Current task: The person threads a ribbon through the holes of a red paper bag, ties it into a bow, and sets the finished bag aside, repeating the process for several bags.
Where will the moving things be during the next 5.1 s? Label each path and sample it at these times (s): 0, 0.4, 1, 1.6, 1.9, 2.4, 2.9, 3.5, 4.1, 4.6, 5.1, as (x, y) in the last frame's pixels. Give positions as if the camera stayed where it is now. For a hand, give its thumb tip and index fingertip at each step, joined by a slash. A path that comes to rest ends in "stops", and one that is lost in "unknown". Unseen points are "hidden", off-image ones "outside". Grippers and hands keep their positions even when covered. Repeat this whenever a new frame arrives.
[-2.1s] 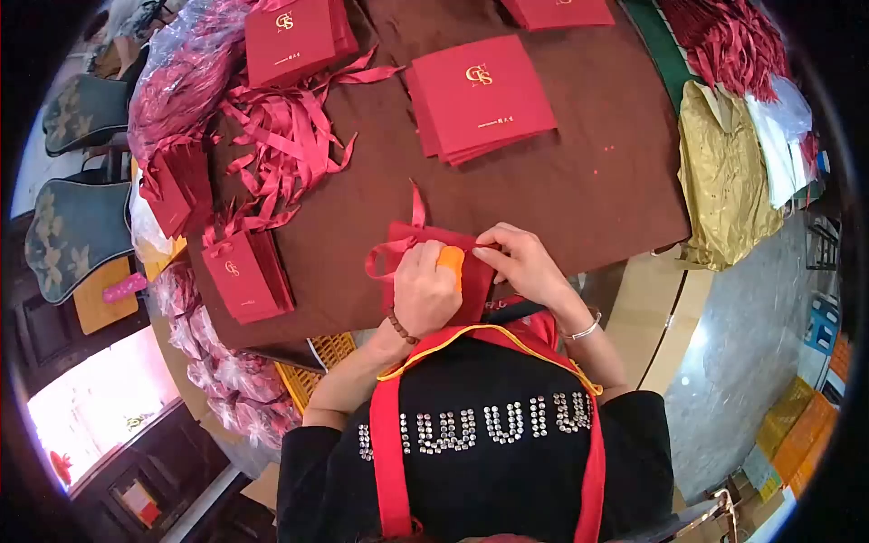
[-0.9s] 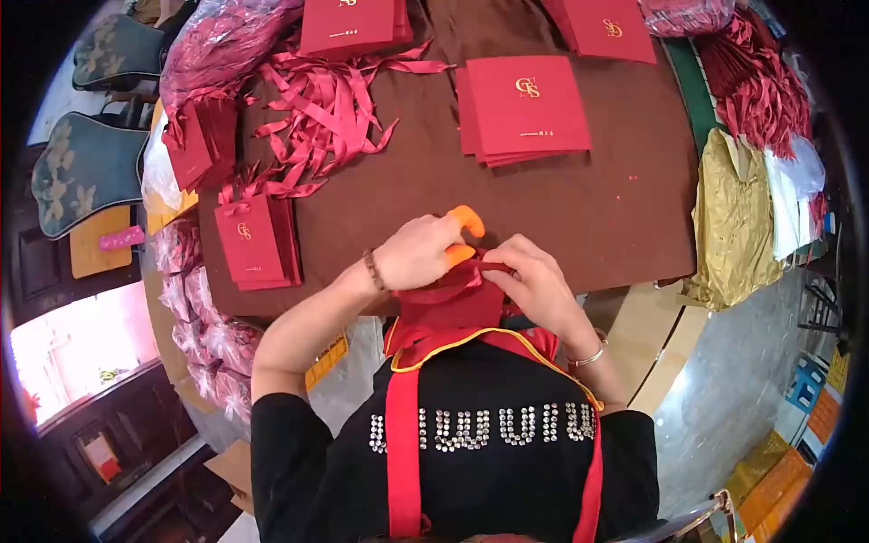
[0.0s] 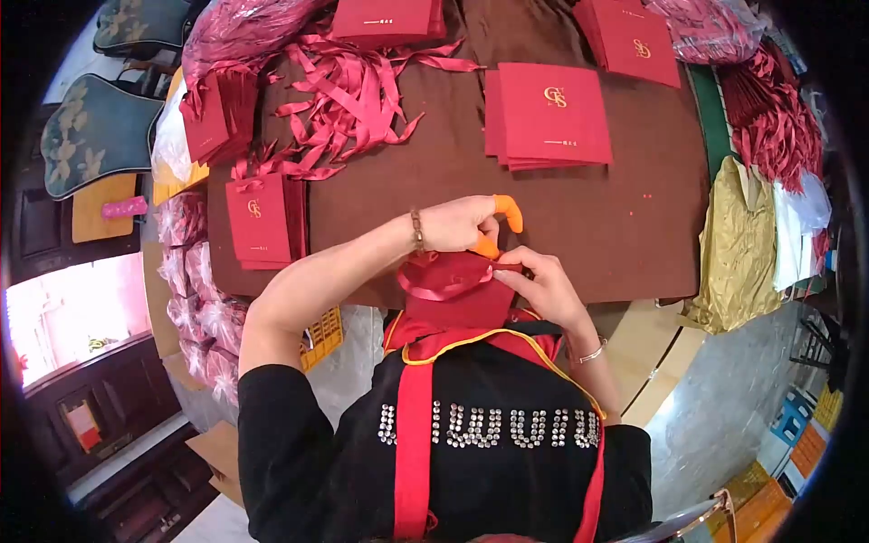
red paper bag with gold logo: (451, 289) (455, 288) (454, 288) (457, 257) (486, 237) (483, 247) (478, 248) (471, 260) (487, 280) stops
red satin ribbon: (445, 291) (461, 290) (474, 270) (518, 203) (530, 191) (534, 188) (533, 189) (545, 200) (560, 224) (565, 228) (564, 230)
red satin ribbon: hidden hidden hidden hidden hidden (363, 116) (363, 135) (324, 140) (404, 218) (404, 218) (407, 212)
left hand: (494, 250)/(517, 227) (498, 251)/(516, 236) (481, 213)/(499, 205) (445, 189)/(453, 165) (457, 198)/(444, 167) (359, 164)/(368, 150) (346, 165)/(352, 139) (315, 165)/(307, 160) (446, 262)/(457, 247) (458, 275)/(460, 263) (462, 253)/(466, 245)
right hand: (500, 274)/(500, 267) (503, 275)/(503, 270) (488, 291)/(501, 260) (493, 264)/(517, 218) (532, 230)/(552, 207) (548, 221)/(566, 212) (476, 217)/(472, 206) (474, 223)/(477, 196) (490, 242)/(491, 233) (496, 247)/(496, 237) (495, 250)/(490, 236)

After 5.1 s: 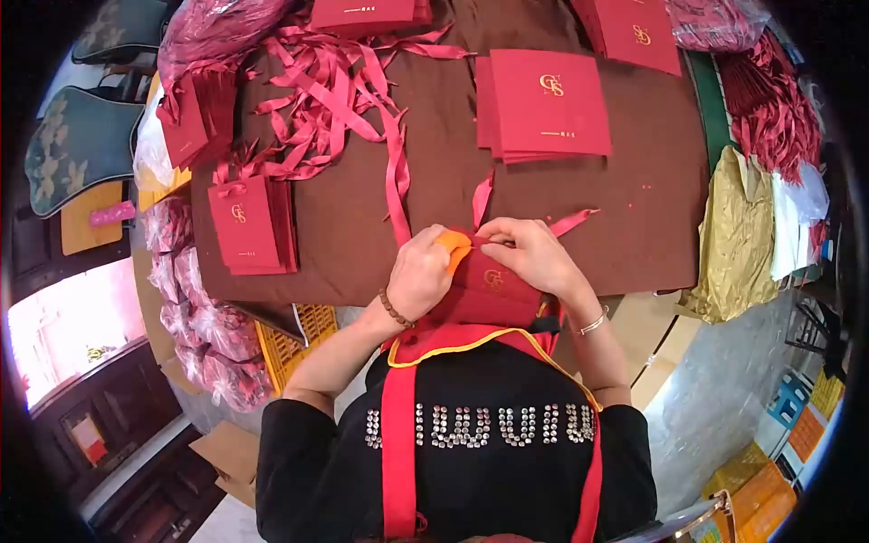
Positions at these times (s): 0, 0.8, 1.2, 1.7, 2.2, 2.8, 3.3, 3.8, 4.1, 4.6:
red paper bag with gold logo: (486, 282) (486, 287) (470, 290) (470, 289) (477, 286) (482, 278) (491, 282) (490, 285) (490, 287) (481, 278)
red satin ribbon: (562, 225) (563, 233) (552, 243) (547, 245) (553, 244) (549, 229) (550, 238) (550, 238) (538, 239) (539, 239)
red satin ribbon: (396, 210) (395, 207) (399, 188) (403, 186) (409, 184) (418, 201) (396, 218) (452, 249) (424, 249) (417, 257)
left hand: (455, 251)/(460, 243) (471, 262)/(467, 239) (456, 244)/(458, 243) (459, 249)/(466, 245) (477, 244)/(477, 241) (402, 143)/(387, 137) (382, 141)/(374, 143) (477, 231)/(487, 215) (493, 270)/(502, 253) (487, 325)/(497, 293)
right hand: (490, 248)/(484, 233) (490, 252)/(483, 240) (484, 268)/(478, 253) (483, 273)/(479, 264) (487, 267)/(485, 257) (528, 250)/(532, 232) (529, 272)/(538, 249) (542, 278)/(542, 273) (528, 270)/(525, 267) (528, 272)/(525, 267)

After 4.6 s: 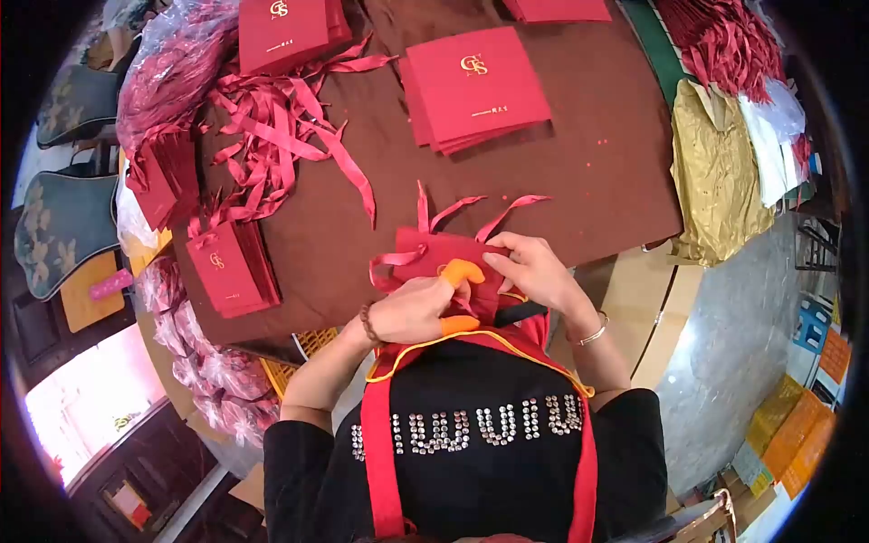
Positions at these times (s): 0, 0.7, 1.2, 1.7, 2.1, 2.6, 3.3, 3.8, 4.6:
red paper bag with gold logo: (445, 273) (461, 280) (466, 282) (469, 285) (467, 290) (440, 307) (428, 301) (432, 302) (436, 298)
red satin ribbon: (496, 221) (512, 224) (516, 226) (520, 233) (510, 243) (493, 268) (463, 264) (464, 251) (475, 238)
red satin ribbon: (380, 266) (379, 266) (380, 272) (392, 284) (397, 292) (411, 317) (409, 321) (409, 317) (416, 316)
left hand: (464, 318)/(467, 284) (457, 267)/(457, 254) (461, 266)/(462, 255) (470, 268)/(472, 251) (473, 278)/(477, 263) (450, 256)/(458, 256) (453, 261)/(457, 262) (457, 251)/(456, 250) (458, 251)/(452, 250)
right hand: (490, 256)/(489, 252) (492, 258)/(490, 254) (492, 259)/(489, 254) (493, 263)/(490, 258) (491, 269)/(485, 256) (475, 291)/(478, 269) (472, 282)/(473, 269) (471, 276)/(473, 268) (472, 272)/(473, 264)

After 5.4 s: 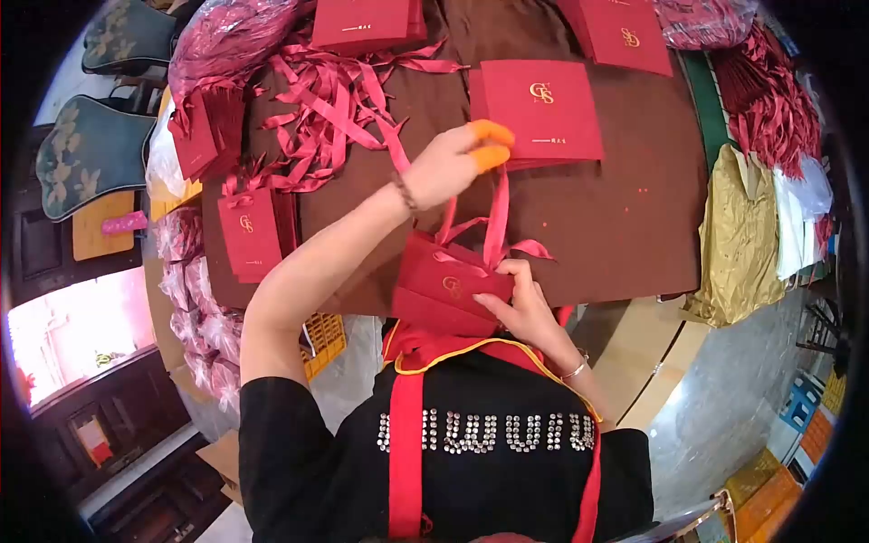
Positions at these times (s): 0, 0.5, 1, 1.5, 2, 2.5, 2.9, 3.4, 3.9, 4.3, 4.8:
red paper bag with gold logo: (451, 286) (424, 221) (241, 243) (245, 235) stops
red paper bag with gold logo: (540, 109) (540, 109) (540, 109) (540, 109) (546, 113) (504, 184) (482, 276) (478, 287) (480, 289) (479, 291) (464, 300)
red satin ribbon: (520, 248) (485, 161) (233, 188) (241, 178) stops
red satin ribbon: (496, 224) (464, 183) (233, 208) (234, 198) stops
red satin ribbon: (394, 144) (394, 144) (394, 144) (394, 144) (393, 169) (386, 156) (403, 178) (412, 183) (412, 187) (416, 185) (425, 199)
left hand: (496, 157)/(496, 157) (403, 246)/(419, 210) (261, 251)/(246, 227) (342, 195)/(359, 170) (420, 233)/(431, 221) (429, 211)/(432, 197) (432, 243)/(442, 230) (444, 263)/(445, 255) (445, 267)/(443, 261) (453, 264)/(449, 260) (458, 273)/(453, 265)
right hand: (474, 298)/(494, 268) (506, 246)/(537, 208) (486, 253)/(490, 233) (483, 256)/(484, 242) (531, 88)/(547, 48) (528, 138)/(543, 121) (502, 246)/(506, 240) (487, 255)/(484, 245) (490, 257)/(481, 250) (489, 261)/(480, 251) (482, 265)/(472, 250)

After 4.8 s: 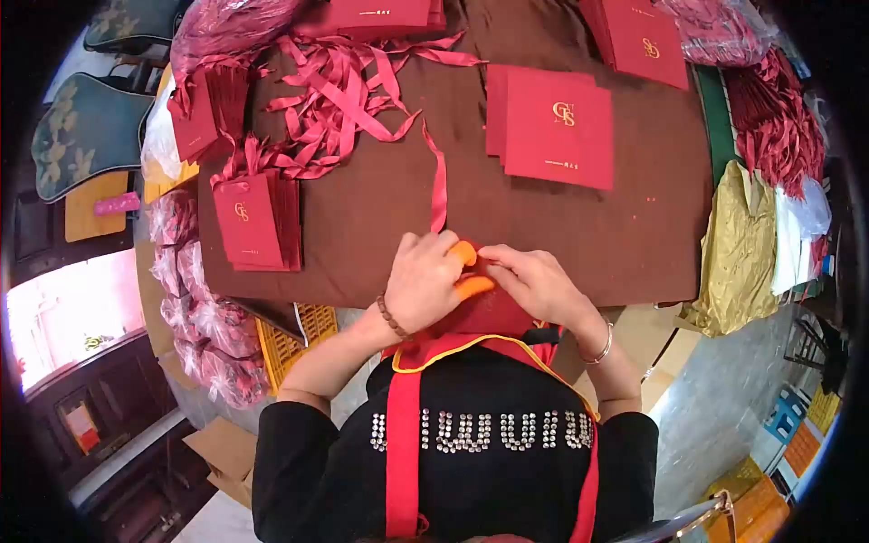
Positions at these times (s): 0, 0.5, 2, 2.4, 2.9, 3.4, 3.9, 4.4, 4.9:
red satin ribbon: (439, 194) (437, 181) (433, 254) (427, 225) (417, 209) (410, 230) (472, 280) (443, 271) (437, 277)
left hand: (469, 272)/(464, 263) (467, 256)/(472, 252) (496, 227)/(497, 225) (431, 153)/(411, 145) (420, 162)/(417, 158) (336, 150)/(358, 141) (483, 270)/(494, 250) (489, 297)/(495, 279) (494, 294)/(498, 282)
right hand: (496, 266)/(485, 250) (480, 281)/(484, 271) (479, 289)/(477, 272) (513, 276)/(523, 253) (520, 290)/(533, 263) (526, 294)/(542, 279) (533, 292)/(533, 288) (526, 287)/(524, 282) (525, 288)/(525, 284)

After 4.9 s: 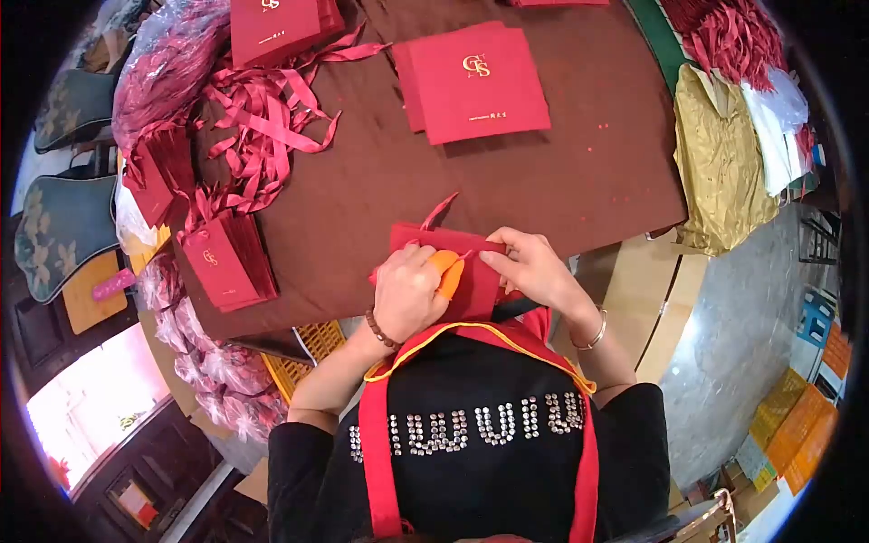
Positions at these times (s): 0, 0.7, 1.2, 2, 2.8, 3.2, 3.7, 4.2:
red paper bag with gold logo: (452, 273) (454, 274) (436, 290) (430, 290) (404, 298) (416, 290) (412, 292) (397, 292)
red satin ribbon: (386, 269) (383, 267) (417, 285) (420, 301) (395, 309) (404, 305) (399, 302) (398, 279)
left hand: (453, 270)/(454, 257) (466, 267)/(457, 267) (449, 246)/(447, 241) (448, 253)/(452, 251) (439, 251)/(438, 249) (435, 242)/(439, 239) (436, 249)/(439, 247) (415, 214)/(415, 219)
right hand: (486, 256)/(488, 252) (488, 265)/(487, 258) (475, 277)/(484, 256) (460, 280)/(474, 267) (452, 276)/(456, 265) (448, 266)/(448, 260) (449, 266)/(449, 265) (433, 281)/(433, 273)

